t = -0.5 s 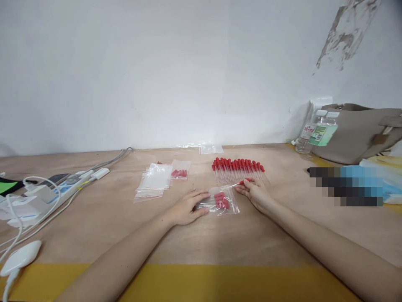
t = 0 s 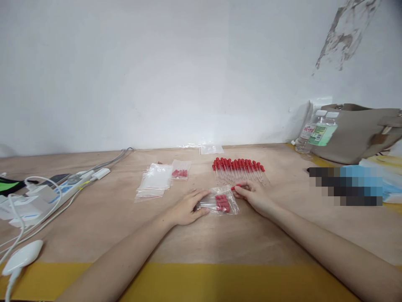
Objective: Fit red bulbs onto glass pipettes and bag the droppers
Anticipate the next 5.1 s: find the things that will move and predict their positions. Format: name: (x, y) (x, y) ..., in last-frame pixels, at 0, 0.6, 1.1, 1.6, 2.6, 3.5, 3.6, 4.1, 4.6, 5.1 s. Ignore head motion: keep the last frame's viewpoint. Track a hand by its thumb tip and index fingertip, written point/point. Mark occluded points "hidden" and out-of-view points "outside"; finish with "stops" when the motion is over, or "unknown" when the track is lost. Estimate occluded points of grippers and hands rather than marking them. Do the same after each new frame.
clear zip bag: (217, 201) (217, 201) (218, 201) (212, 191) (186, 170) stops
clear zip bag: hidden hidden hidden hidden (153, 176) (159, 176) (163, 174) (204, 201) (212, 206) (215, 203)
glass dropper with red bulb: (224, 191) (221, 193) (215, 194) hidden hidden hidden hidden hidden hidden hidden
glass dropper with red bulb: hidden hidden hidden hidden hidden hidden hidden hidden (225, 173) (245, 180)
left hand: (209, 211)/(212, 192) (210, 210)/(213, 192) (209, 211)/(214, 193) (199, 190)/(195, 179) (183, 168)/(180, 162) (151, 176)/(150, 180) (158, 174)/(157, 182) (189, 201)/(202, 198) (211, 219)/(216, 204) (223, 218)/(218, 198)
right hand: (235, 187)/(239, 186) (223, 190)/(227, 192) (227, 188)/(227, 187) (226, 188)/(221, 186) (230, 193)/(230, 195) (229, 192)/(230, 194) (230, 191)/(230, 192) (232, 172)/(228, 172) (223, 169)/(221, 167) (240, 183)/(246, 167)

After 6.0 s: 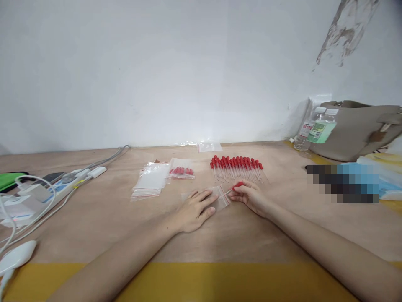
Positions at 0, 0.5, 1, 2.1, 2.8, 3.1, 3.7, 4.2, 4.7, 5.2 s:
clear zip bag: (208, 200) (212, 201) (221, 201) stops
glass dropper with red bulb: (232, 189) (225, 202) (225, 202) (224, 209) stops
glass dropper with red bulb: hidden hidden hidden hidden (230, 164) (239, 157) (240, 189) (232, 201) (223, 203) (222, 203)
left hand: (214, 211)/(219, 196) (212, 210)/(217, 194) (209, 215)/(215, 199) (208, 213)/(216, 204) (207, 213)/(216, 205) (207, 213)/(216, 204) (208, 212)/(215, 195) (208, 213)/(214, 193) (208, 213)/(215, 199) (208, 214)/(210, 203)
right hand: (234, 188)/(237, 187) (230, 203)/(230, 199) (238, 196)/(238, 196) (242, 199)/(244, 185) (226, 157)/(228, 159) (237, 150)/(239, 149) (250, 179)/(253, 181) (243, 200)/(243, 198) (239, 198)/(235, 198) (226, 160)/(225, 160)

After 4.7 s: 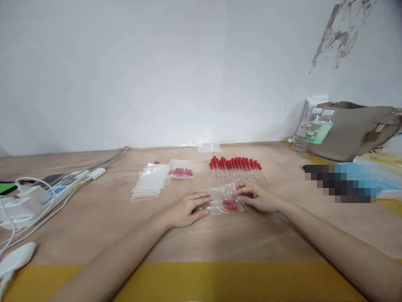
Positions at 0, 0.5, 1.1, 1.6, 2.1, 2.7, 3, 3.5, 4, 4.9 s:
glass dropper with red bulb: hidden (225, 166) (246, 162) (236, 192) (227, 194) (217, 195) stops
glass dropper with red bulb: hidden hidden hidden hidden hidden (226, 166) (224, 166) (248, 173) (244, 186) (222, 197)
right hand: (238, 198)/(234, 198) (224, 161)/(224, 160) (246, 155)/(249, 152) (245, 190)/(248, 188) unknown

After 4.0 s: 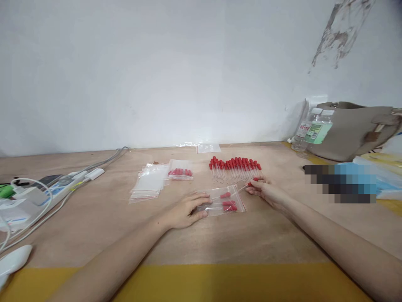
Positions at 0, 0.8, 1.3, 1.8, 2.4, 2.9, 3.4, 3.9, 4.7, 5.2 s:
clear zip bag: (222, 200) (222, 199) (219, 199) (218, 197) (220, 197) (219, 198) (220, 198) (226, 200) (192, 170) (191, 169)
clear zip bag: hidden hidden hidden hidden hidden hidden hidden (151, 180) (153, 176) (165, 182)
glass dropper with red bulb: (245, 186) (222, 198) (215, 194) (215, 194) (215, 194) (215, 194) hidden hidden hidden hidden
glass dropper with red bulb: hidden hidden hidden (238, 164) (243, 182) (235, 191) (221, 196) hidden hidden hidden
left hand: (207, 214)/(214, 202) (207, 214)/(214, 203) (206, 214)/(212, 203) (207, 213)/(216, 199) (206, 213)/(217, 202) (207, 213)/(216, 199) (206, 213)/(217, 200) (206, 210)/(217, 199) (155, 184)/(150, 186) unknown
right hand: (248, 183)/(254, 179) (237, 192)/(235, 190) (231, 170)/(234, 170) (234, 162)/(237, 164) (243, 179)/(245, 176) (233, 189)/(239, 187) (233, 187)/(232, 192) (233, 193)/(234, 194) (196, 169)/(196, 168) (214, 201)/(216, 202)

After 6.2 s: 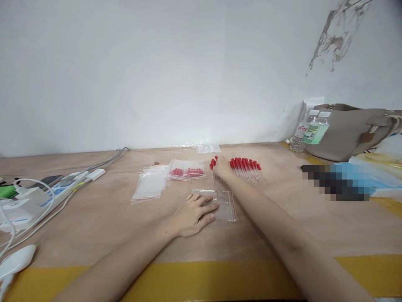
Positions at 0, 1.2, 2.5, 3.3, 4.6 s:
glass dropper with red bulb: (215, 166) (231, 194) (219, 205) stops
glass dropper with red bulb: hidden hidden hidden (232, 169) (222, 200)
left hand: (214, 217)/(221, 206) (216, 215)/(219, 195) (209, 210)/(208, 207) (208, 212)/(215, 203) (210, 217)/(216, 195)
right hand: (214, 165)/(216, 161) (240, 190)/(241, 189) (233, 182)/(232, 182) (231, 169)/(232, 159) (231, 200)/(231, 198)

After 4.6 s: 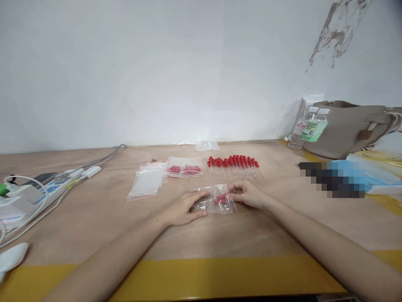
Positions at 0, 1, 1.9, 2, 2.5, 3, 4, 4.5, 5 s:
glass dropper with red bulb: hidden hidden (219, 167) (219, 167) (243, 175) (228, 191) (213, 196) stops
glass dropper with red bulb: hidden hidden hidden hidden hidden hidden hidden (214, 168) (226, 167)
left hand: (207, 214)/(212, 192) (207, 218)/(213, 195) (205, 218)/(216, 209) (206, 221)/(217, 213) (202, 207)/(209, 194) (203, 212)/(210, 193) (205, 213)/(213, 200) (204, 214)/(212, 198) (204, 213)/(212, 197)
right hand: (227, 198)/(228, 196) (227, 203)/(226, 201) (220, 166)/(220, 160) (220, 165)/(220, 159) (240, 173)/(246, 159) (237, 184)/(237, 184) (230, 179)/(231, 180) (213, 169)/(217, 162) (225, 164)/(224, 162)

